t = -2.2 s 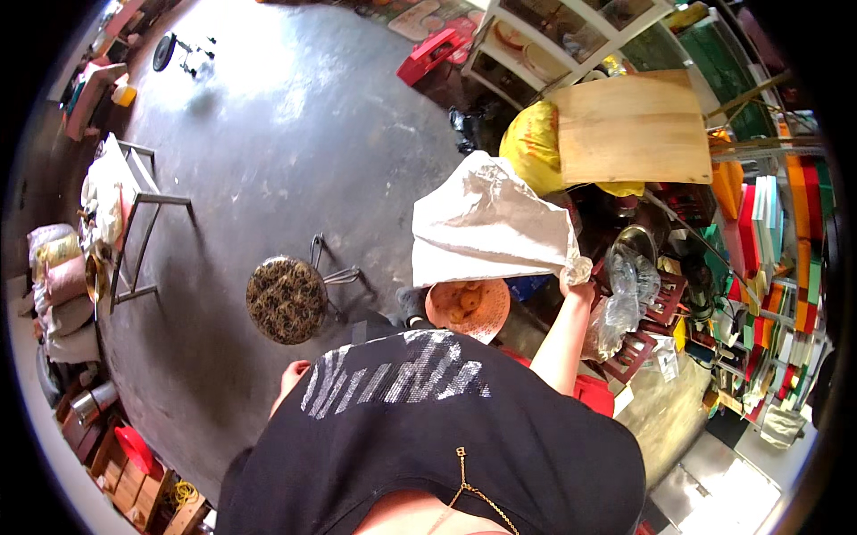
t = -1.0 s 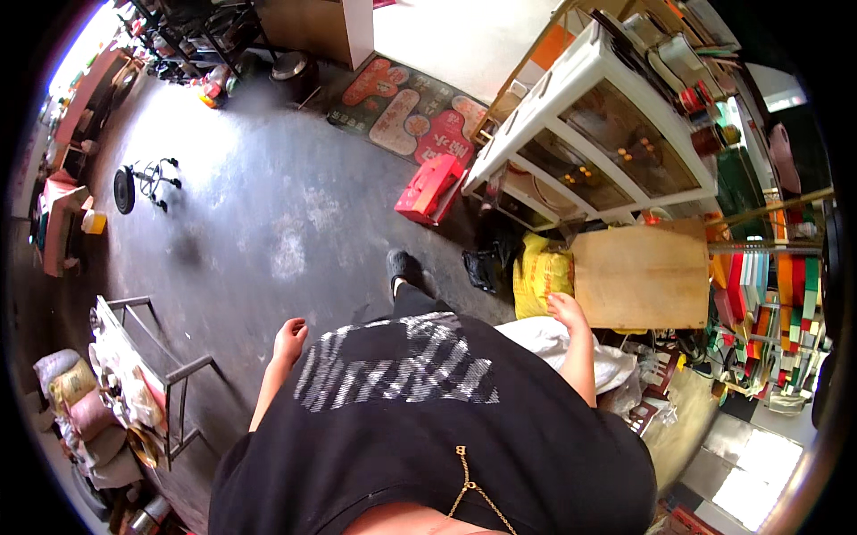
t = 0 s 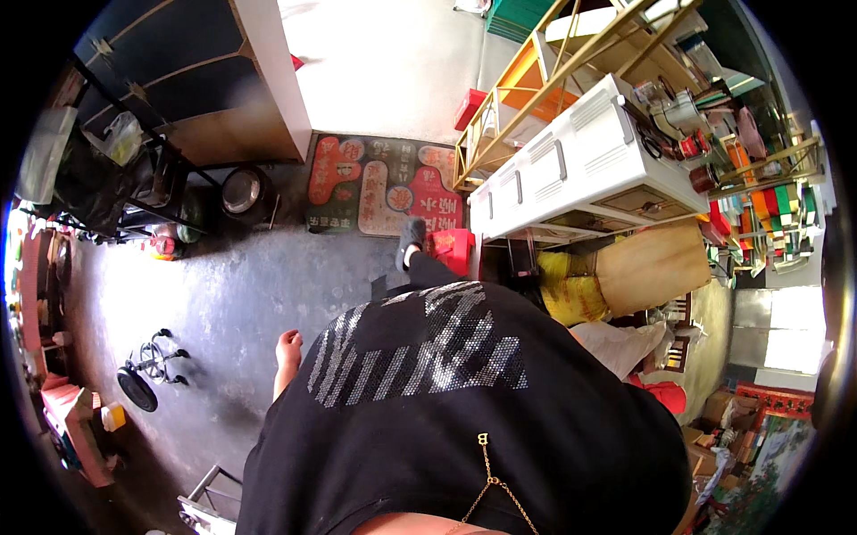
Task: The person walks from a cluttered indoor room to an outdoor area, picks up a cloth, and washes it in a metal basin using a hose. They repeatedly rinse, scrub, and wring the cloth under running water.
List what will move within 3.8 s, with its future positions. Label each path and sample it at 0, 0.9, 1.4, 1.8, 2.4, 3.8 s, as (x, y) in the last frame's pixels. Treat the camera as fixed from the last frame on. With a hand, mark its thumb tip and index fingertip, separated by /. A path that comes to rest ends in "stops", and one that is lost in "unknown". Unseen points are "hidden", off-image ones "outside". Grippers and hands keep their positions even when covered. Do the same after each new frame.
left hand: (303, 331)/(300, 328) (329, 361)/(327, 359) (421, 424)/(425, 426) (422, 424)/(425, 423) (261, 425)/(261, 422) (83, 361)/(84, 362)
right hand: (534, 328)/(536, 327) (441, 195)/(444, 196) (402, 190)/(405, 189) (363, 218)/(364, 214) (315, 221)/(319, 217) (62, 273)/(65, 273)

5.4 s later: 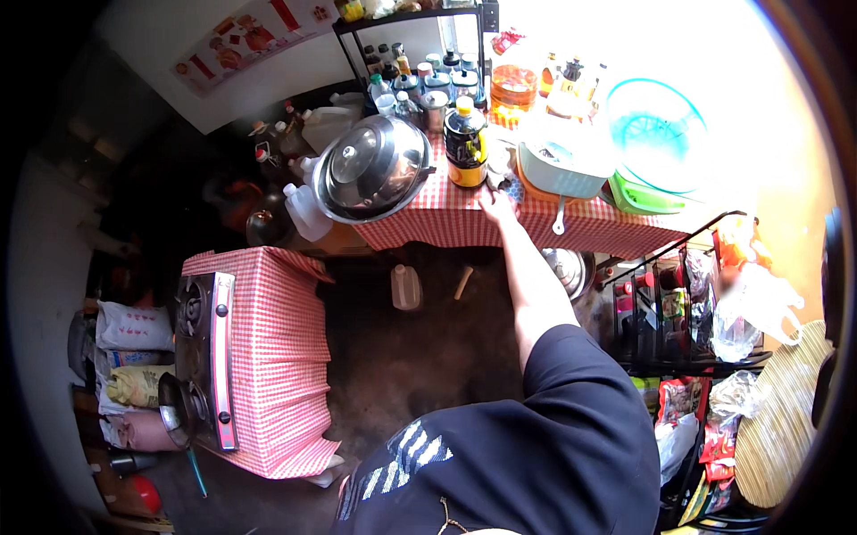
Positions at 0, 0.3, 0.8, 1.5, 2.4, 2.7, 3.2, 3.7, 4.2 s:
blue-and-white patterned cloth: (498, 163) (485, 231) (537, 527) outside hidden hidden hidden hidden hidden
left hand: (376, 448)/(373, 442) (354, 409)/(354, 403) (422, 363)/(427, 358) outside unknown
right hand: (475, 200)/(485, 195) (523, 263)/(515, 253) outside outside unknown

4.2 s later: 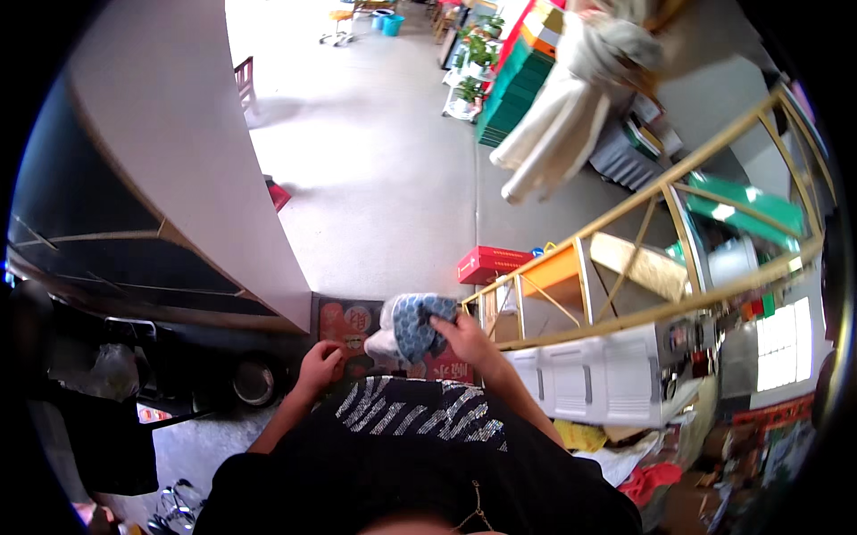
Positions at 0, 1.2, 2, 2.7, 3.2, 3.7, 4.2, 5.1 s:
blue-and-white patterned cloth: (412, 326) (378, 56) (305, 7) outside outside outside outside outside
left hand: (339, 355)/(341, 352) (281, 83)/(281, 85) (236, 44)/(236, 46) (247, 10)/(247, 12) (227, 6)/(227, 8) (223, 1)/(223, 2) (210, 0)/(210, 2) (184, 9)/(182, 11)
right hand: (432, 321)/(424, 312) (395, 38)/(395, 43) outside outside outside outside outside outside

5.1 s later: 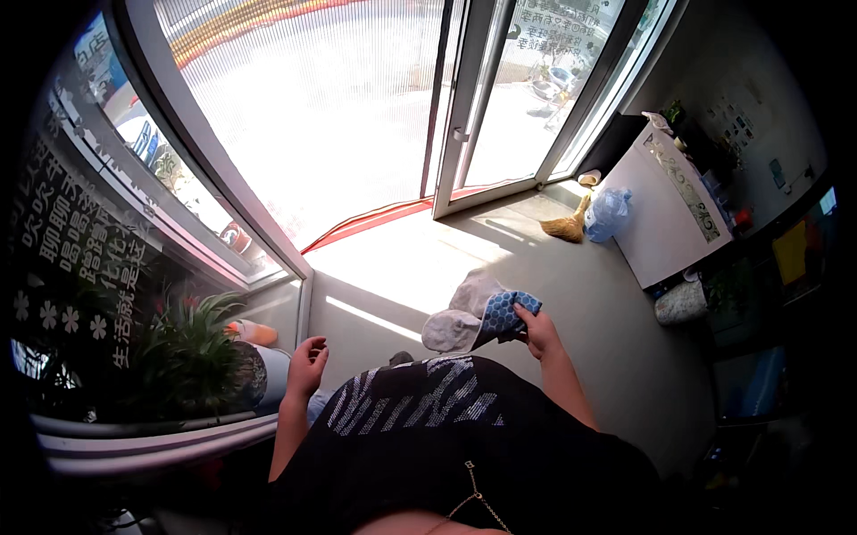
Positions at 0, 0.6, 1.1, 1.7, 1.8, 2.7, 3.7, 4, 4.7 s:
blue-and-white patterned cloth: (479, 314) (458, 179) (404, 83) (476, 74) (468, 60) (506, 37) (548, 43) (547, 50) (560, 63)
striped mesh door curtain: (321, 114) (321, 114) (278, 43) (525, 57) stops
left hand: (327, 353)/(325, 343) (392, 87)/(395, 82) (315, 13)/(292, 20) outside (371, 11)/(366, 6) (506, 28)/(508, 28) (553, 39)/(552, 39) (553, 47)/(551, 48) (565, 58)/(562, 60)
right hand: (518, 306)/(515, 306) (459, 151)/(458, 157) (422, 60)/(421, 63) (475, 57)/(473, 60) (470, 44)/(469, 47) (542, 50)/(540, 53) (627, 68)/(625, 70) (650, 92)/(653, 95) (661, 110)/(664, 111)

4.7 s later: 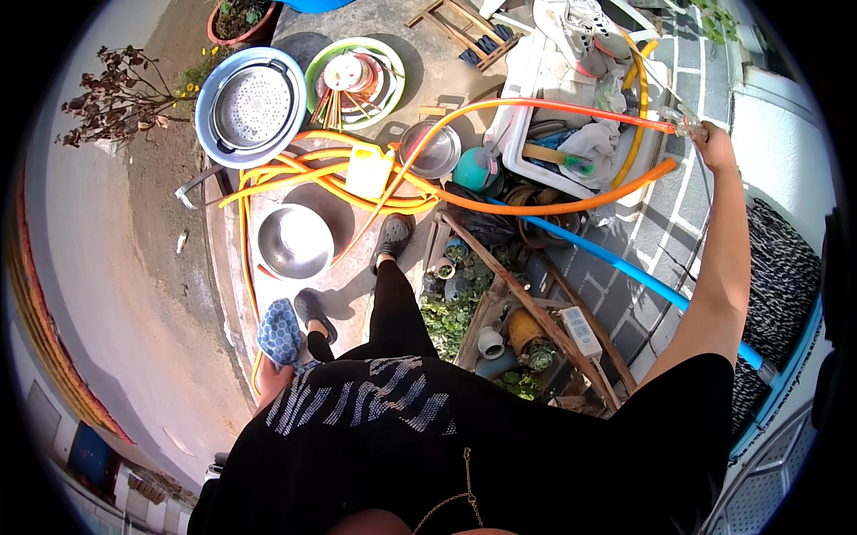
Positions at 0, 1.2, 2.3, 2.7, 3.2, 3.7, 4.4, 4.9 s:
blue-and-white patterned cloth: (280, 334) (294, 311) (297, 257) (297, 257) (314, 246) (296, 261) (316, 261) (319, 255)
red-orange water hose: (418, 147) (418, 147) (385, 216) (366, 269) (359, 252) (352, 246) (361, 239) (364, 237)
left hand: (288, 366)/(278, 345) (288, 313)/(286, 309) (297, 321)/(293, 318) (305, 315)/(309, 309) (305, 310)/(306, 304) (301, 303)/(301, 294) (309, 301)/(312, 294) (312, 301)/(315, 294)
right hand: (696, 135)/(702, 123) (709, 134)/(726, 132) (314, 284)/(312, 276) (327, 332)/(329, 326) (312, 242)/(318, 235) (297, 243)/(301, 245) (314, 249)/(314, 248) (307, 236)/(318, 240)

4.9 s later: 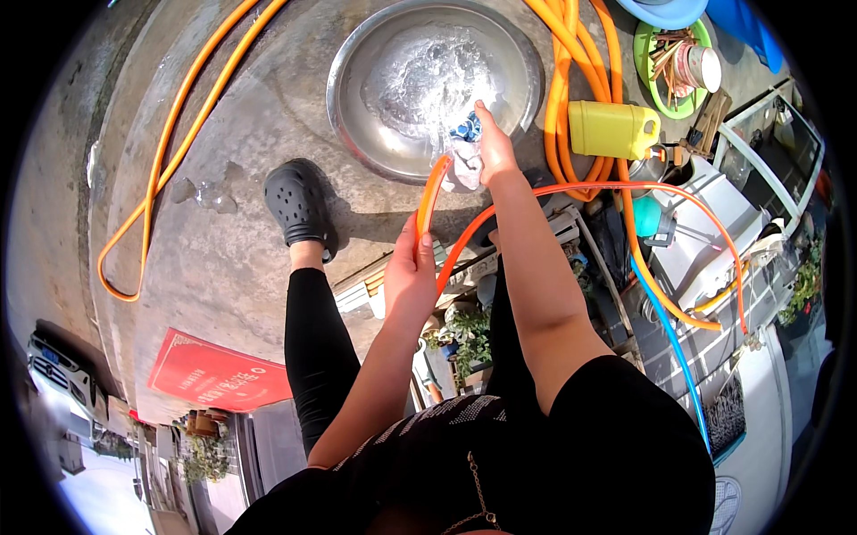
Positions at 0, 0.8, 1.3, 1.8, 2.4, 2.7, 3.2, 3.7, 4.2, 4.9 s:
blue-and-white patterned cloth: (465, 150) (449, 138) (476, 142) (558, 149) (552, 136) stops
red-orange water hose: (549, 190) (557, 190) (566, 191) (543, 197) (583, 192) (552, 190) (528, 188) (488, 168) (502, 160) (517, 150)
stainless steel basin: (434, 91) (434, 91) (434, 91) (434, 91) (434, 91) (434, 91) (434, 91) (434, 91) (414, 81) (424, 79)
dark steel wool scrubber: hidden hidden hidden hidden hidden hidden hidden (513, 254) (487, 110) (400, 118)
left hand: (429, 240)/(419, 220) (434, 241)/(426, 222) (447, 243)/(439, 222) (442, 241)/(434, 221) (413, 245)/(405, 215) (408, 280)/(418, 244) (429, 253)/(437, 223) (380, 149)/(369, 135) (326, 107)/(312, 107) (326, 71)/(324, 78)
right hand: (476, 104)/(462, 118) (458, 111)/(448, 120) (480, 130)/(480, 118) (569, 131)/(573, 133) (537, 323)/(541, 316) (444, 351)/(442, 348) (451, 323)/(452, 318) (498, 255)/(502, 254) (452, 106)/(457, 98) (376, 117)/(381, 104)

